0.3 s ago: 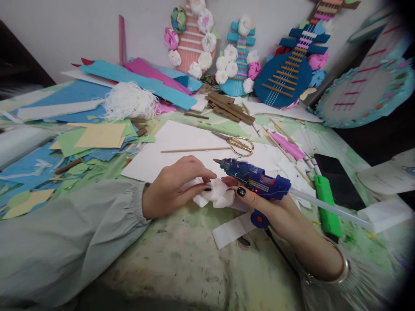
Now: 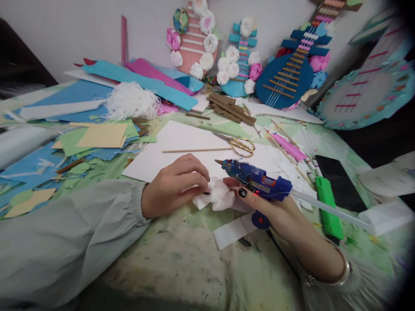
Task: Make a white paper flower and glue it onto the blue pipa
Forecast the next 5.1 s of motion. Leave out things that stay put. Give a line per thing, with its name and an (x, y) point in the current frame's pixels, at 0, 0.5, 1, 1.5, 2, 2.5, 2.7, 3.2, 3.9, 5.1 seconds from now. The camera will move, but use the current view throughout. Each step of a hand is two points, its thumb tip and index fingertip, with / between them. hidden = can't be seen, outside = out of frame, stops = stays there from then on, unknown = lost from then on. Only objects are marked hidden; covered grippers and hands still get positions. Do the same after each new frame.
blue hot glue gun: (258, 181) (258, 180) (258, 180) (257, 180) (257, 180) (255, 182) (249, 183) (252, 176) (259, 176) (260, 176)
white paper flower: (217, 194) (217, 195) (218, 193) (220, 192) (220, 193) (219, 187) (216, 188) (217, 186) (216, 182) (219, 182)
left hand: (209, 188)/(210, 192) (206, 204)/(212, 200) (210, 196)/(215, 194) (209, 197)/(219, 188) (208, 197)/(219, 187) (210, 191)/(220, 185) (213, 189)/(219, 180) (214, 186)/(205, 188) (222, 195)/(227, 194) (225, 195)/(225, 191)
right hand: (239, 191)/(228, 180) (239, 191)/(228, 179) (238, 191)/(228, 180) (238, 191)/(228, 180) (238, 191)/(229, 180) (230, 196)/(234, 192) (226, 195)/(226, 183) (229, 188)/(236, 189) stops

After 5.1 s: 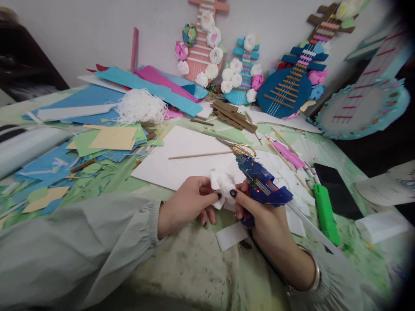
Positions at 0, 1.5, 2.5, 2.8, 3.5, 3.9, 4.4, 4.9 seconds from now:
blue hot glue gun: (261, 181) (271, 187) (258, 193) (256, 193) (260, 193) (268, 191) stops
white paper flower: (222, 186) (216, 189) (210, 189) (209, 189) (209, 189) (211, 189) stops
left hand: (228, 199)/(228, 194) (213, 197)/(201, 201) (204, 195)/(191, 198) (204, 195)/(192, 199) (205, 186)/(188, 195) (209, 183)/(187, 195) (211, 185)/(193, 197) (211, 182)/(193, 197)
right hand: (235, 190)/(239, 194) (249, 196)/(247, 195) (240, 205)/(244, 216) (238, 205)/(246, 216) (242, 205)/(245, 208) (250, 203)/(255, 213) (250, 203)/(251, 205) (248, 201)/(237, 187)

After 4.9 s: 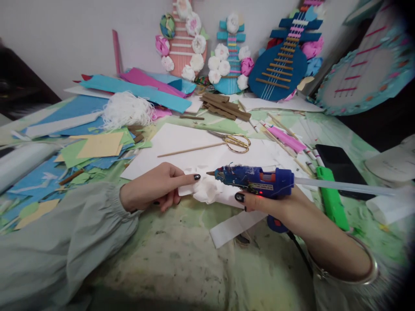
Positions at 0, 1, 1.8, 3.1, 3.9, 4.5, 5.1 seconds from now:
blue hot glue gun: (258, 181) (260, 181) (265, 181) (268, 172) (258, 175) (230, 187) (235, 178)
left hand: (200, 178)/(184, 196) (202, 178)/(187, 194) (203, 177)/(187, 194) (192, 191)/(193, 195) (194, 199)/(196, 206) (196, 194)/(201, 202) (202, 194)/(203, 198)
right hand: (236, 194)/(225, 180) (237, 193)/(226, 181) (241, 195)/(237, 192) (244, 184)/(245, 183) (234, 193)/(238, 192) (215, 199)/(217, 192) (216, 194)/(220, 189)

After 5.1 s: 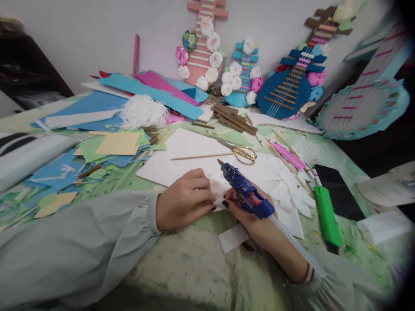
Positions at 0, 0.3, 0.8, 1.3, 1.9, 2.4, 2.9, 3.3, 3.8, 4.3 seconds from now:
blue hot glue gun: (246, 189) (247, 188) (247, 187) (247, 184) (268, 189) (249, 193) (248, 196) (248, 197) (248, 199) (247, 201)
white paper flower: (219, 190) (220, 189) (221, 187) (221, 188) (213, 185) (209, 183) stops
left hand: (216, 201)/(215, 205) (213, 198)/(217, 201) (215, 194)/(219, 199) (213, 191)/(216, 197) (199, 184)/(201, 186) (199, 182)/(199, 184) (199, 181)/(198, 183) stops
right hand: (227, 202)/(232, 198) (227, 199)/(232, 196) (228, 202)/(232, 196) (229, 198)/(232, 195) (245, 200)/(246, 198) (233, 205)/(233, 195) (232, 207)/(231, 200) (232, 207)/(231, 209) (234, 212)/(237, 214) (237, 214)/(242, 219)

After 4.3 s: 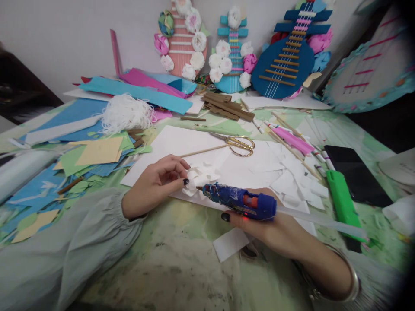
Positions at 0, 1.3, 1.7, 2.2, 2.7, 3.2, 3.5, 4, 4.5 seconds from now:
blue hot glue gun: (242, 200) (242, 204) (259, 183) (274, 160) (280, 173) stops
white paper flower: (197, 180) (199, 179) (202, 178) (200, 178) (199, 175) (200, 178) (210, 186) (216, 185) (216, 186)
left hand: (188, 179)/(186, 182) (189, 180)/(187, 182) (189, 179)/(186, 182) (188, 179)/(187, 181) (187, 177)/(186, 178) (187, 176)/(186, 179) (192, 191)/(194, 193) (195, 192)/(200, 196) (195, 197)/(202, 201)
right hand: (232, 216)/(238, 221) (232, 220)/(245, 225) (251, 201)/(260, 198) (272, 169)/(283, 167) (233, 184)/(229, 174) (224, 183)/(224, 187) (228, 184)/(215, 174) (216, 196)/(220, 177) (214, 196)/(224, 180)

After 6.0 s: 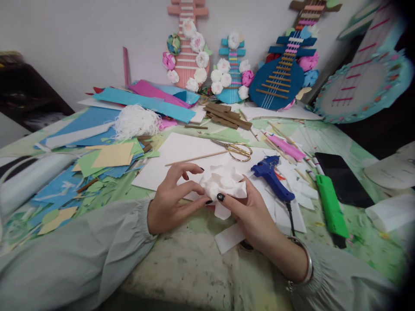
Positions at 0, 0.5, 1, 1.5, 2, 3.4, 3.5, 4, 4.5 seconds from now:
right hand: (220, 192)/(226, 174) (218, 192)/(227, 175) (217, 192)/(224, 179) (217, 194)/(222, 181) (222, 193)/(225, 180) (227, 190)/(226, 175) (226, 192)/(228, 177) (221, 199)/(226, 176) (219, 201)/(226, 176)

